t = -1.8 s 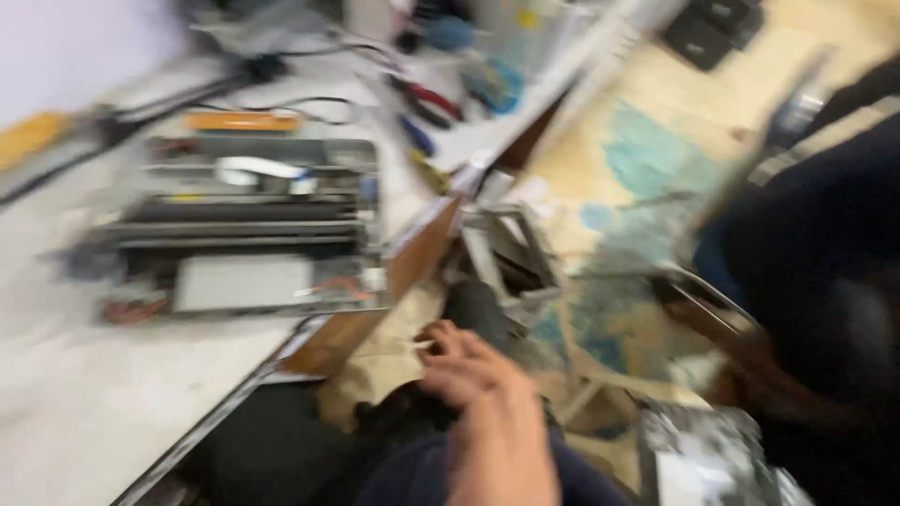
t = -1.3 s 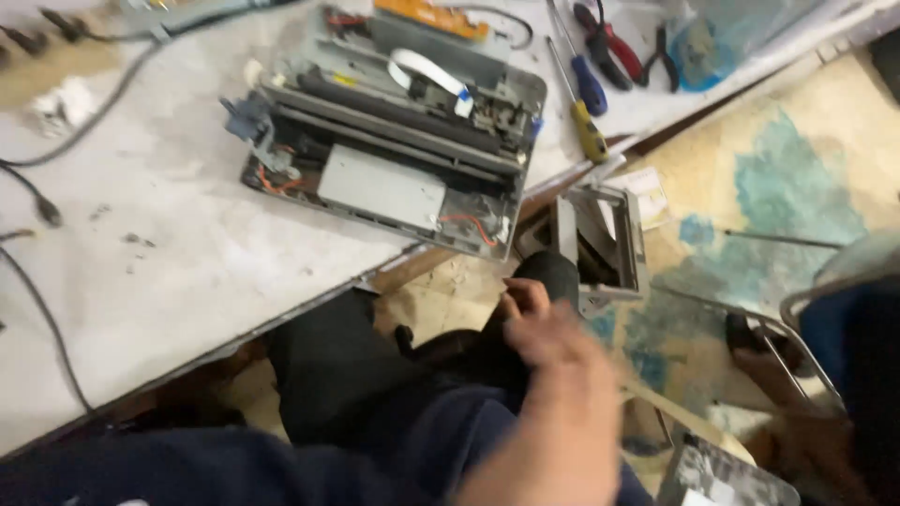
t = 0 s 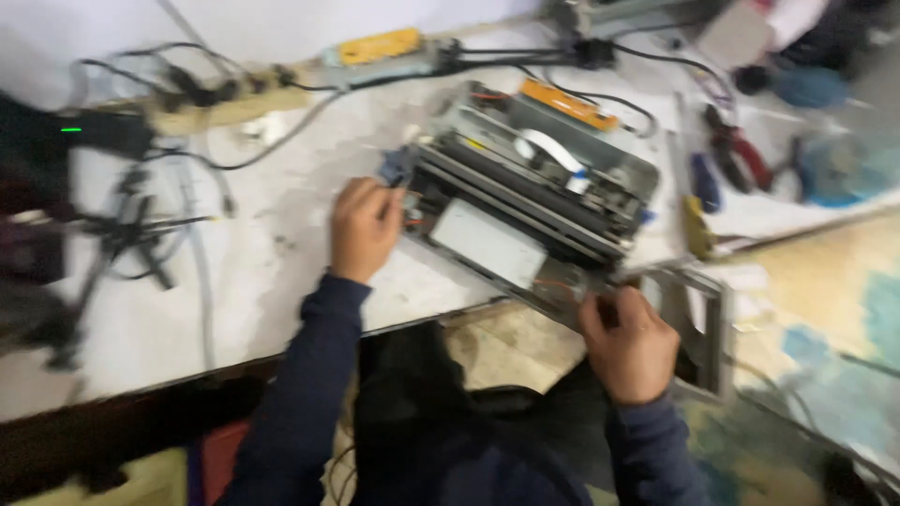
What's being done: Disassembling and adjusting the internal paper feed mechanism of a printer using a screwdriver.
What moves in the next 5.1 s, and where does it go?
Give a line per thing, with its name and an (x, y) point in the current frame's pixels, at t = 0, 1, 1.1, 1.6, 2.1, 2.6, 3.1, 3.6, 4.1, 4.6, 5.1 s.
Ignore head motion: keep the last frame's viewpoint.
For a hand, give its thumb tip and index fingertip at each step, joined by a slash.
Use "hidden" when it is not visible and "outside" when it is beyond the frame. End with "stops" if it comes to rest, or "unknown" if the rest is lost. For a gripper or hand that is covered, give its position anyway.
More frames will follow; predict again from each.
yellow-handled screwdriver: (693, 211) (733, 205) (793, 211) (796, 361) (749, 331) (696, 328) (688, 339) (691, 372) (697, 355) (701, 340) (695, 327)
left hand: (395, 191)/(387, 209) (354, 298)/(356, 312) (396, 300)/(374, 333) (584, 321)/(601, 288) (613, 320)/(630, 282) (639, 338)/(662, 279) (673, 338)/(663, 320) (686, 347)/(708, 324) (681, 343)/(695, 324) (673, 319)/(699, 307) (676, 330)/(689, 301)
right hand: (588, 296)/(604, 306) (738, 233)/(756, 230) (782, 247)/(812, 236) (789, 361)/(888, 329) (709, 326)/(761, 280) (678, 327)/(723, 276) (700, 330)/(710, 291) (709, 332)/(741, 295) (715, 336)/(744, 285) (712, 325)/(758, 271) (693, 318)/(743, 261)

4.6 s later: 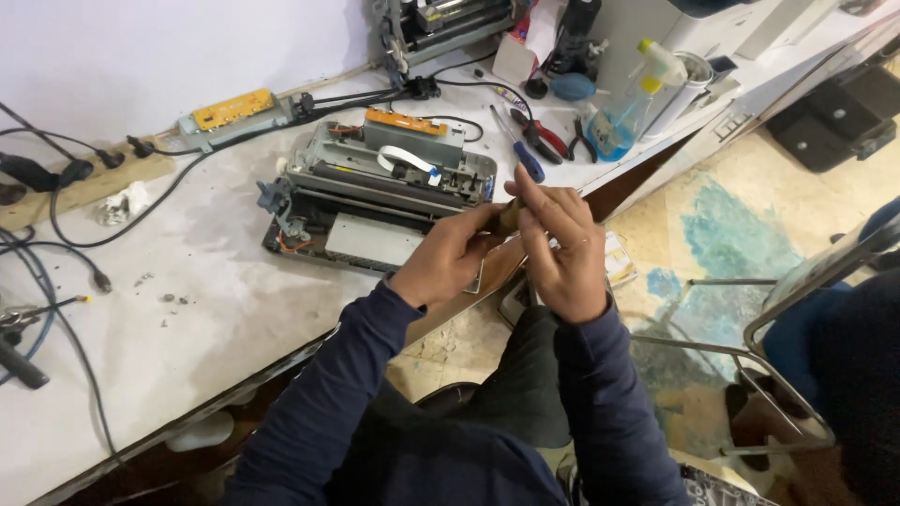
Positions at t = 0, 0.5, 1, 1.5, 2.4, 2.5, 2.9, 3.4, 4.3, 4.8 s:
yellow-handled screwdriver: (503, 221) (497, 216) (498, 223) (514, 213) (472, 147) (472, 138) (498, 153) stops
open printer mechanism with white ribbon cable: (385, 198) (385, 198) (385, 198) (383, 205) (365, 174) (368, 173) (383, 164) stops
left hand: (506, 236)/(517, 221) (509, 242)/(510, 219) (493, 244)/(501, 241) (493, 290)/(445, 232) (452, 256)/(412, 177) (464, 249)/(420, 170) (487, 206)/(441, 143) (500, 172)/(500, 166) (499, 167)/(490, 163) (497, 178)/(491, 156)
right hand: (512, 215)/(519, 168) (501, 215)/(510, 166) (523, 209)/(503, 175) (501, 212)/(511, 178) (460, 154)/(465, 115) (456, 146)/(460, 110) (505, 138)/(492, 93) (500, 145)/(510, 92) (494, 152)/(519, 85) (490, 158)/(519, 90)

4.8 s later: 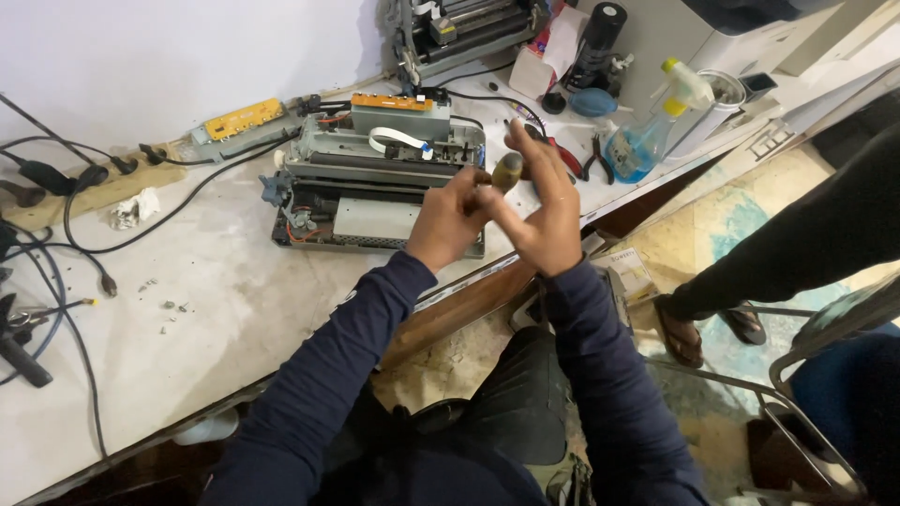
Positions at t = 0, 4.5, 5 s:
left hand: (497, 203)/(492, 180) (481, 220)/(477, 216) (477, 225)/(473, 225)

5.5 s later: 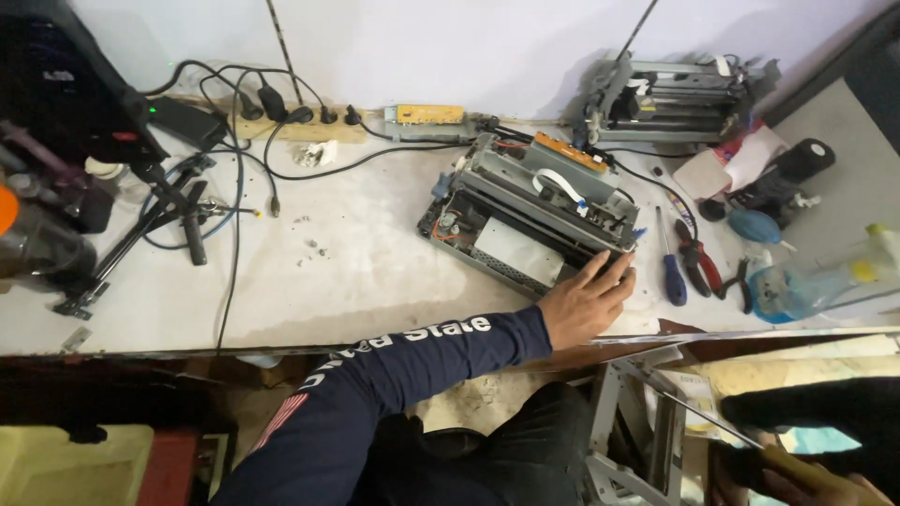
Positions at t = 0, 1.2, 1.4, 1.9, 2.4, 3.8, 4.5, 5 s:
yellow-handled screwdriver: (776, 458) (777, 456) (781, 458) (778, 456) (783, 459) (561, 241) (464, 183) (467, 178)
left hand: (616, 302)/(618, 294) (615, 296)/(614, 297) (620, 304)/(616, 306) (615, 303)/(614, 300) (612, 315)/(617, 306) (290, 249)/(288, 251) (298, 249)/(292, 259) (291, 245)/(287, 258)
right hand: (786, 475)/(778, 453) (829, 489)/outside (835, 486)/outside (829, 484)/outside (835, 489)/outside (590, 240)/(635, 211) (473, 172)/(486, 127) (472, 170)/(487, 125)

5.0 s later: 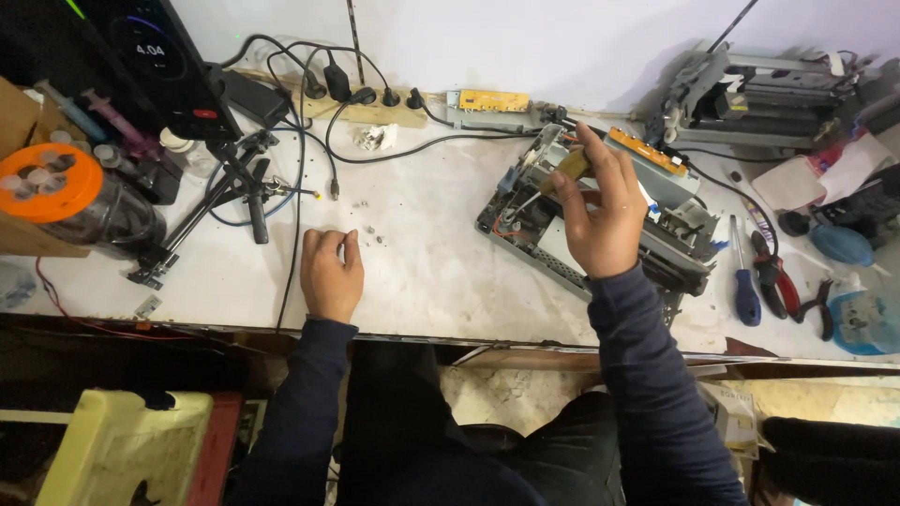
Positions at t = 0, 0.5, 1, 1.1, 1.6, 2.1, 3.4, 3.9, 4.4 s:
yellow-handled screwdriver: (555, 181) (557, 177) (557, 173) (551, 177) (544, 171) (552, 154) (552, 146) (541, 147) (550, 147)
left hand: (352, 233)/(347, 245) (354, 234)/(348, 245) (355, 234)/(348, 246) (355, 234)/(348, 245) (349, 229)/(348, 238) (548, 177)/(557, 154) (542, 166)/(537, 153) (533, 166)/(529, 164) (548, 169)/(538, 159)
right hand: (561, 173)/(587, 127) (561, 168)/(588, 121) (561, 166)/(590, 119) (554, 171)/(578, 119) (549, 142)/(560, 110) (547, 152)/(564, 104) (538, 151)/(552, 104) (525, 149)/(536, 99) (545, 148)/(559, 95)

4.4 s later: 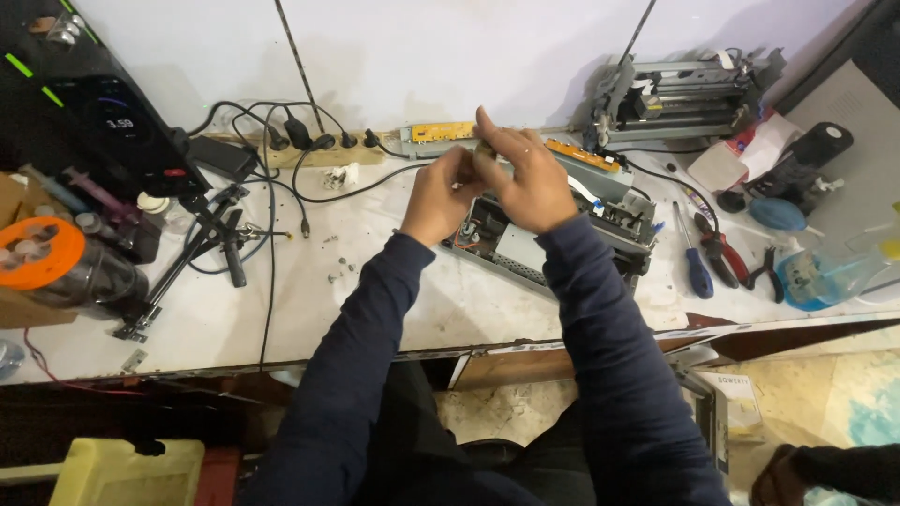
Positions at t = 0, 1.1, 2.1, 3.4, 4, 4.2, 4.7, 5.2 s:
yellow-handled screwdriver: (480, 157) (483, 159) (488, 171) (481, 162) (473, 163) (481, 171) (487, 171) (504, 170)
left hand: (484, 178)/(474, 171) (496, 182)/(474, 177) (489, 203)/(478, 198) (484, 197)/(479, 186) (476, 194)/(472, 190) (483, 195)/(473, 187) (490, 203)/(472, 187) (437, 212)/(439, 198)
right hand: (471, 158)/(476, 113) (472, 160)/(482, 120) (490, 149)/(490, 111) (473, 168)/(508, 113) (465, 178)/(498, 123) (454, 182)/(483, 134) (464, 177)/(501, 122) (495, 181)/(542, 121)

